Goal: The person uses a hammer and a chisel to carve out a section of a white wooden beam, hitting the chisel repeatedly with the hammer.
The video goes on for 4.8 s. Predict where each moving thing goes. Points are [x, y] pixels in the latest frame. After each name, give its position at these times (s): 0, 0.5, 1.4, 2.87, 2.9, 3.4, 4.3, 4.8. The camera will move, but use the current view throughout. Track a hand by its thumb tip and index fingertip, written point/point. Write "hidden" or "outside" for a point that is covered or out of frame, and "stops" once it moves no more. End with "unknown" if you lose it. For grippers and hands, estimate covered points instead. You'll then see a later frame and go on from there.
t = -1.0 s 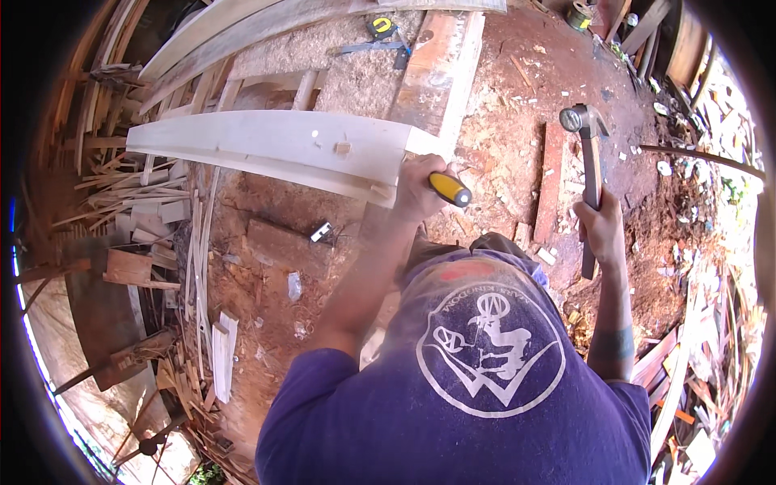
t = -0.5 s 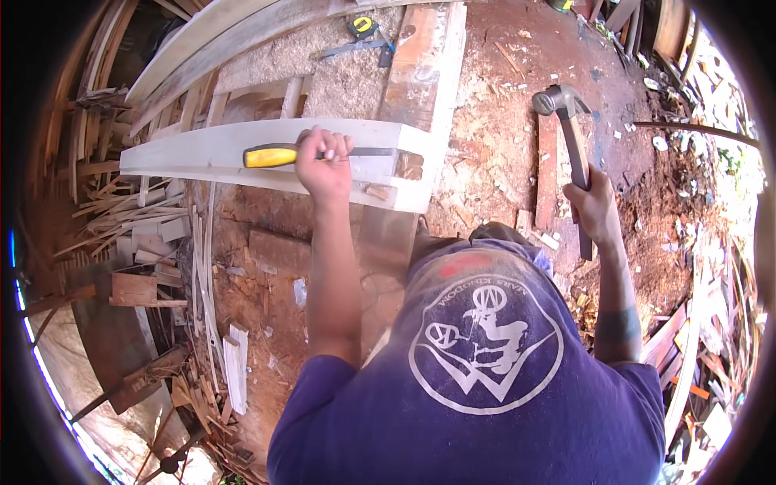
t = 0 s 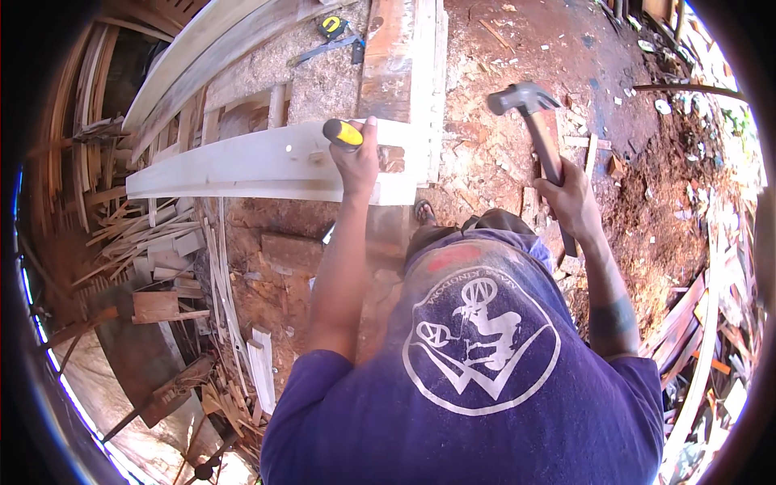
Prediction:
claw hammer with wooden handle: [544, 148] [427, 57] [321, 45] [319, 62] [276, 27] [469, 89] [392, 139] [442, 95]
chisel with yellow and black handle: [350, 141] [348, 143] [354, 138] [355, 151] [354, 153] [356, 202] [359, 154] [360, 170]
left hand: [372, 124]/[371, 144] [366, 121]/[364, 142] [371, 123]/[370, 135] [377, 136]/[372, 150] [377, 135]/[372, 150] [378, 168]/[376, 175] [376, 136]/[373, 153] [383, 161]/[378, 174]
right hand: [544, 180]/[549, 178] [511, 123]/[511, 118] [424, 103]/[425, 83] [428, 103]/[423, 73] [422, 104]/[419, 69] [508, 148]/[506, 137] [453, 160]/[449, 143] [490, 152]/[490, 146]

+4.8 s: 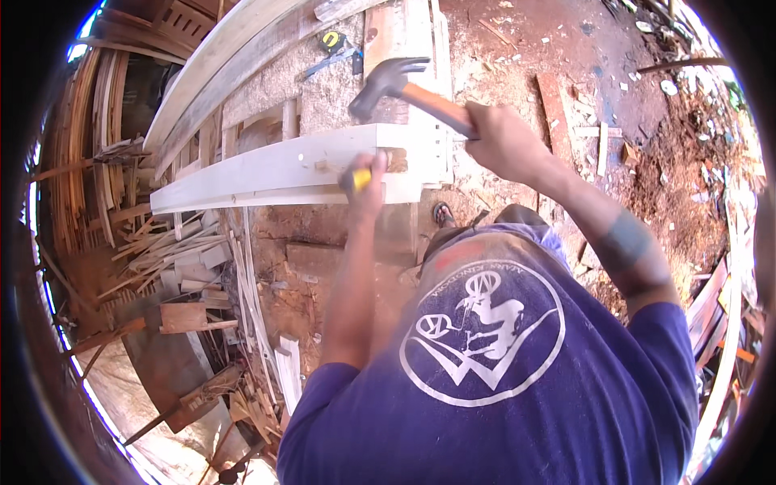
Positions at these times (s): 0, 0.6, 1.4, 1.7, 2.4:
claw hammer with wooden handle: [424, 99] [419, 86] [392, 150] [521, 118] [595, 205]
chisel with yellow and black handle: [363, 177] [353, 161] [359, 173] [360, 180] [473, 155]
left hand: [383, 167]/[380, 180] [372, 144]/[370, 163] [379, 156]/[374, 153] [380, 154]/[377, 168] [482, 163]/[479, 143]
right hand: [475, 147]/[476, 141] [477, 130]/[472, 123] [464, 163]/[453, 148] [538, 173]/[535, 161] [575, 220]/[580, 224]

